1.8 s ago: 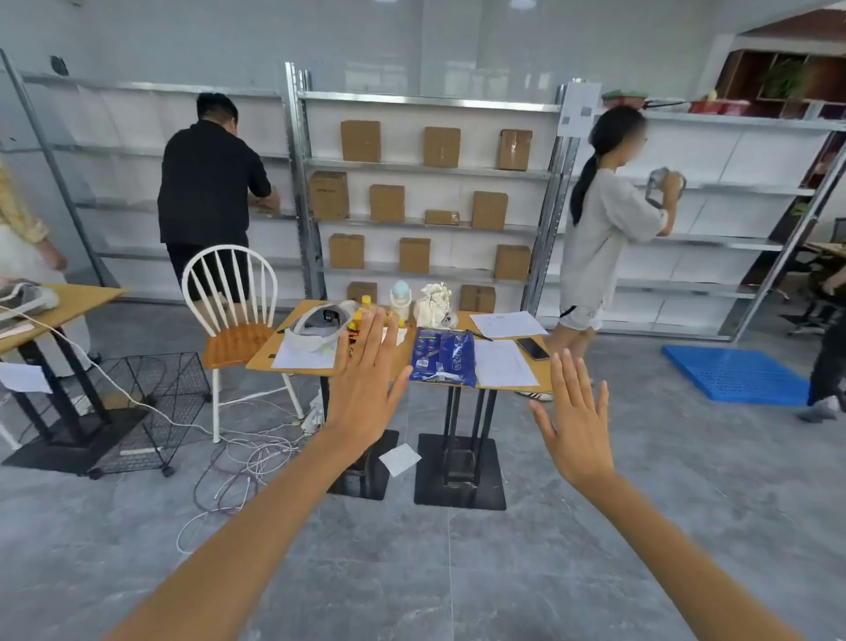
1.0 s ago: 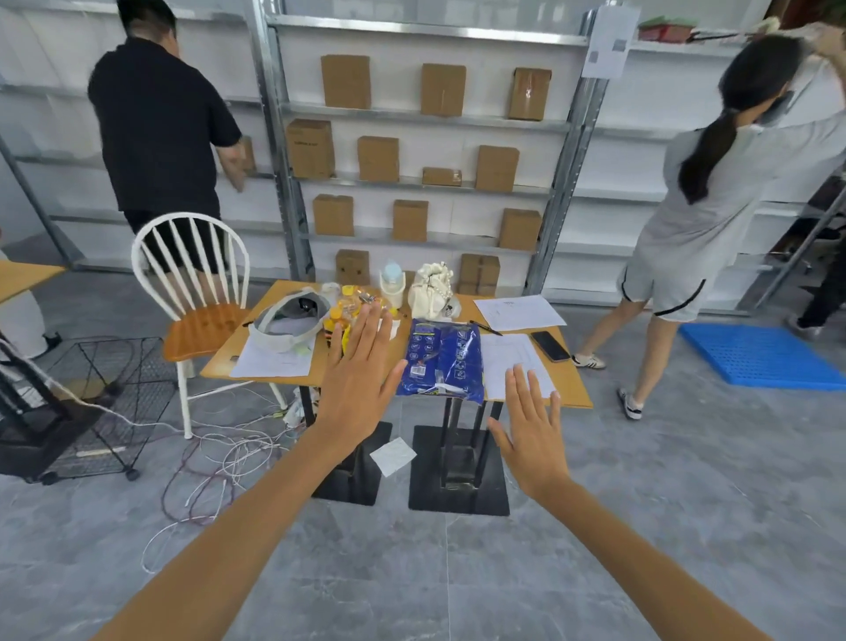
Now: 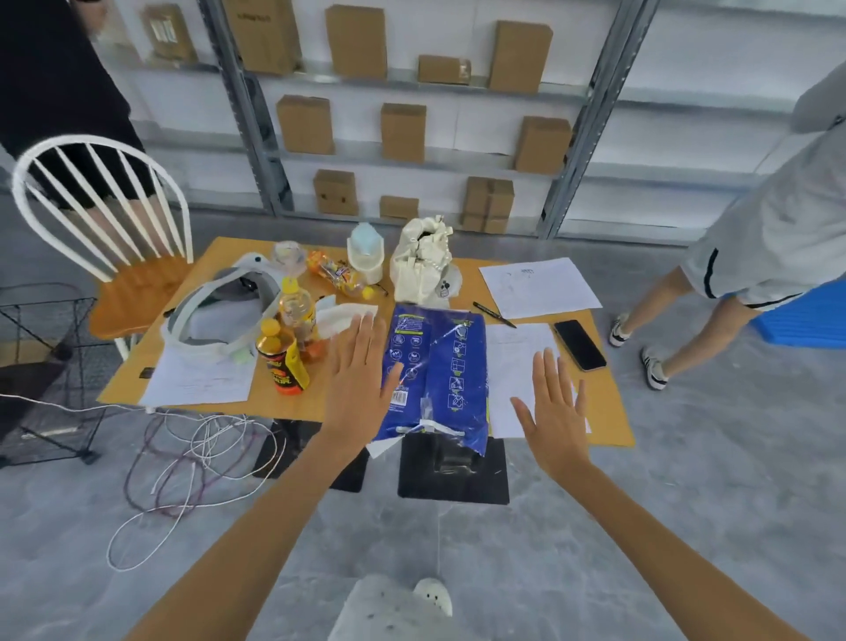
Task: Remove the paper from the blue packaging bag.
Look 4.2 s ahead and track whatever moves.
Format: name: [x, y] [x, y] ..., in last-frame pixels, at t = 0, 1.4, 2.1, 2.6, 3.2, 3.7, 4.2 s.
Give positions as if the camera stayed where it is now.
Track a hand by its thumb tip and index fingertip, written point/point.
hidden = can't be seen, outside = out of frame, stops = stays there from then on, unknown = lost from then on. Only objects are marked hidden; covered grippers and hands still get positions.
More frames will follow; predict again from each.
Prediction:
blue paper packaging bag: [435, 377] [432, 363] [431, 362] [432, 360] [433, 345] [432, 347] [433, 340]
left hand: [399, 360]/[380, 322] [419, 395]/[418, 399] [387, 478]/[407, 465] [385, 463]/[395, 433] [390, 435]/[396, 390] [370, 427]/[386, 409] [382, 436]/[390, 410]
right hand: [516, 387]/[542, 355] [467, 426]/[468, 399] [456, 457]/[467, 407] [461, 465]/[470, 422] [497, 410]/[503, 406] [457, 449]/[454, 414] [468, 440]/[462, 417]

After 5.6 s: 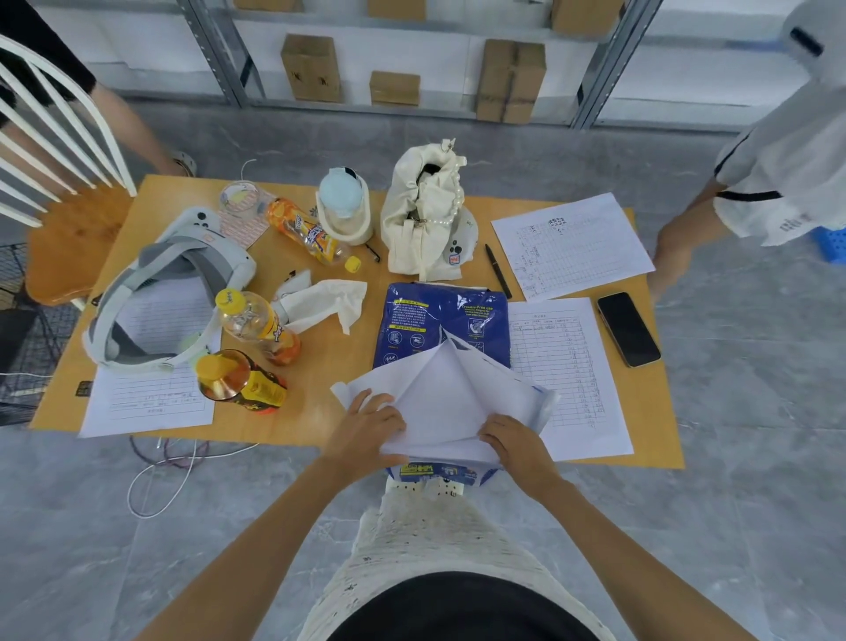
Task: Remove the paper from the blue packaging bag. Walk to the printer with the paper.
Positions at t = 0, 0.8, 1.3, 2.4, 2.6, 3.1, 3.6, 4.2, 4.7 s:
blue paper packaging bag: [442, 367] [469, 506] [469, 506] [469, 506] [469, 506] hidden hidden hidden hidden
stack of white paper: [443, 407] [456, 384] [483, 266] [318, 260] [257, 354] outside hidden hidden hidden
left hand: [399, 471]/[394, 444] [417, 381]/[413, 353] [432, 247]/[428, 226] [225, 267]/[214, 252] [126, 400]/[120, 387] unknown
right hand: [488, 433]/[481, 433] [551, 312]/[541, 327] [646, 100]/[606, 111] [387, 241]/[369, 233] [324, 309]/[298, 293] outside unknown

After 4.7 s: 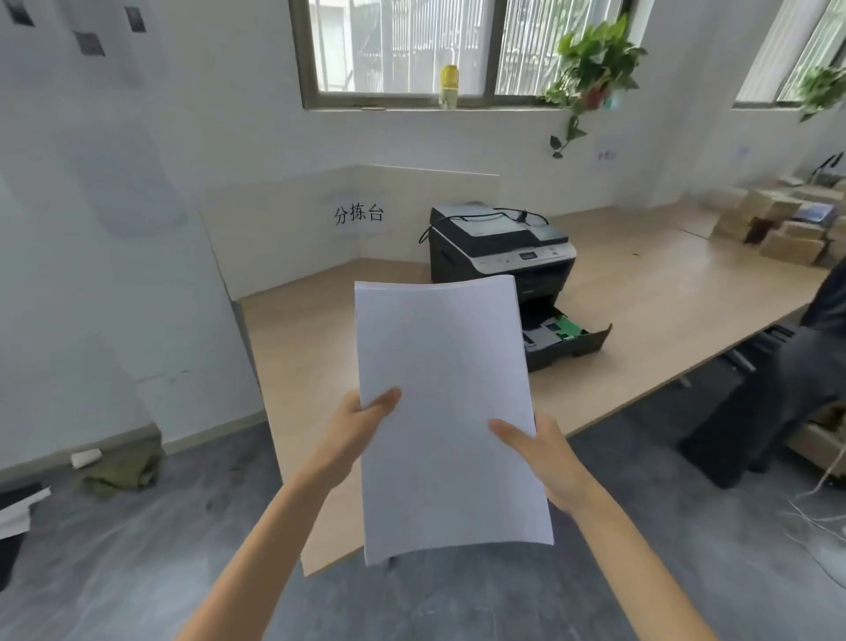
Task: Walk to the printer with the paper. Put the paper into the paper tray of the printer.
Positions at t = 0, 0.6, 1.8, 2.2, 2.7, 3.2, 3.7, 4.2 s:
stack of white paper: [448, 415] [430, 302] [435, 306] [433, 315] [403, 287] [423, 279] [429, 292] [430, 334]
left hand: [399, 386]/[408, 388] [408, 298]/[412, 291] [422, 310]/[421, 314] [413, 320]/[415, 315] [393, 300]/[382, 300] [374, 285]/[382, 277] [391, 312]/[401, 303] [395, 352]/[401, 343]
right hand: [491, 417]/[479, 404] [462, 283]/[451, 284] [446, 305]/[441, 293] [444, 318]/[441, 310] [458, 276]/[451, 290] [458, 282]/[452, 278] [458, 283]/[455, 283] [458, 323]/[456, 326]

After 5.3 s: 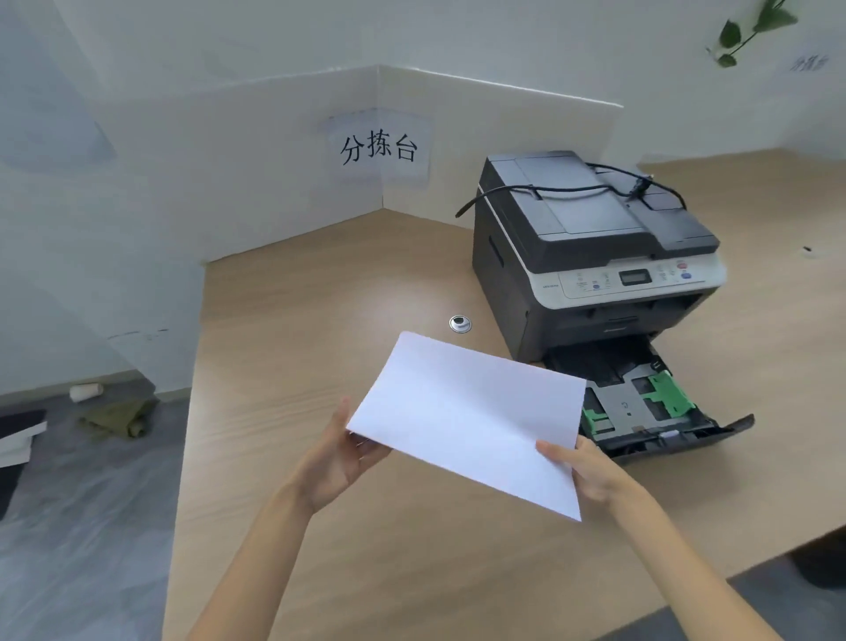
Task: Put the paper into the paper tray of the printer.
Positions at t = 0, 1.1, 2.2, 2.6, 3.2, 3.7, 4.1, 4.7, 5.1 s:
stack of white paper: [476, 416] [728, 488] [648, 399] [630, 396] [615, 389] [626, 380] stops
left hand: [359, 394]/[390, 405] [697, 494]/[701, 480] [612, 397]/[608, 398] [597, 382]/[585, 380] [578, 370]/[576, 374] [580, 383]/[582, 371] [578, 424]/[577, 409] [583, 424]/[597, 420] [579, 416]/[577, 407]
right hand: [534, 445]/[526, 431] [826, 449]/[788, 472] [701, 382]/[690, 387] [677, 371]/[666, 372] [654, 356]/[645, 357] [684, 366]/[666, 351] [702, 400]/[685, 392] [685, 407]/[675, 398] [685, 406]/[676, 398]

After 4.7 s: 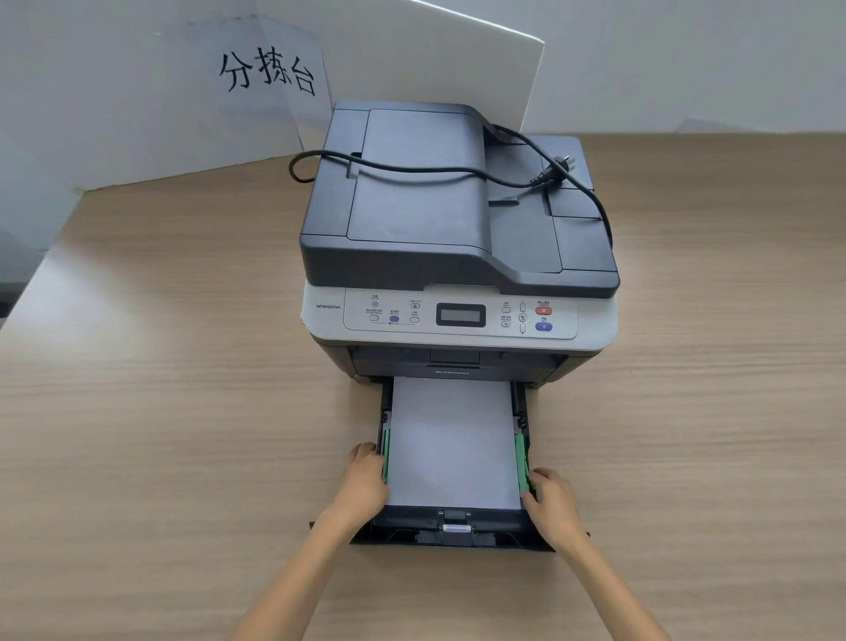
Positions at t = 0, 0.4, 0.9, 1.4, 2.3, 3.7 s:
black printer paper tray: [453, 463] [453, 462] [452, 459] [452, 460] [452, 404] [445, 386]
left hand: [365, 485]/[382, 486] [366, 473]/[385, 457] [327, 494]/[334, 477] [316, 514]/[325, 511] [346, 430]/[332, 390] [331, 378]/[314, 348]
right hand: [525, 493]/[528, 475] [525, 492]/[527, 476] [564, 512]/[563, 511] [582, 527]/[582, 547] [549, 431]/[562, 405] [562, 405]/[565, 385]

